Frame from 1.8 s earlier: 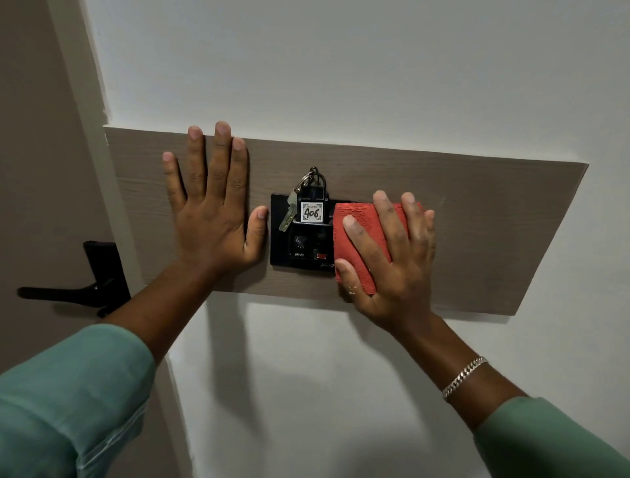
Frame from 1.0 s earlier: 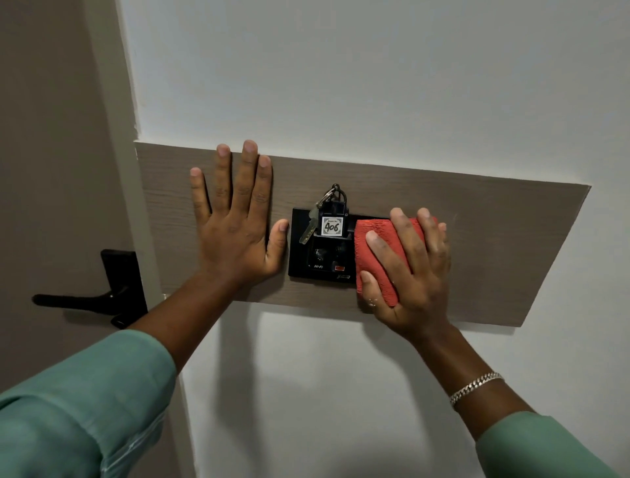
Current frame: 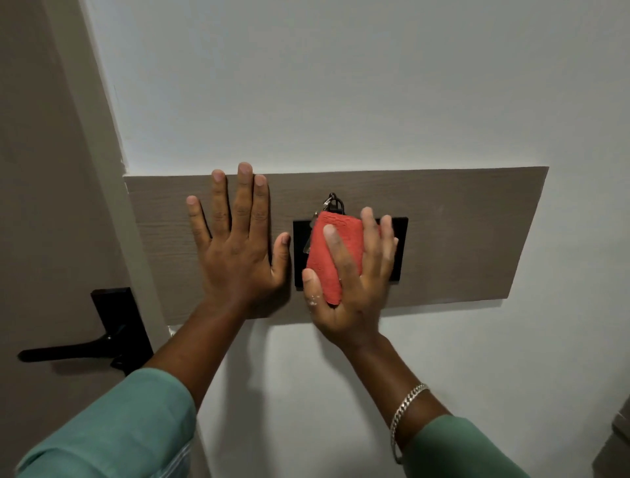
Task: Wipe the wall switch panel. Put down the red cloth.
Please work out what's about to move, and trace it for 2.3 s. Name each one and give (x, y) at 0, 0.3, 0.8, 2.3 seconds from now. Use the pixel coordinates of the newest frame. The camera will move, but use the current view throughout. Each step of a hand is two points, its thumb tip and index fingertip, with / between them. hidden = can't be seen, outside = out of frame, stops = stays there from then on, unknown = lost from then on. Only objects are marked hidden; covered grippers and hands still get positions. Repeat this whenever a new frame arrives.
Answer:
red cloth: (335, 255) (352, 256) (366, 237) outside
left hand: (282, 229)/(253, 175) (282, 230)/(254, 176) (283, 232)/(253, 177) (622, 405)/(620, 412)
right hand: (311, 265)/(331, 225) (333, 259)/(359, 225) (352, 237)/(387, 205) outside

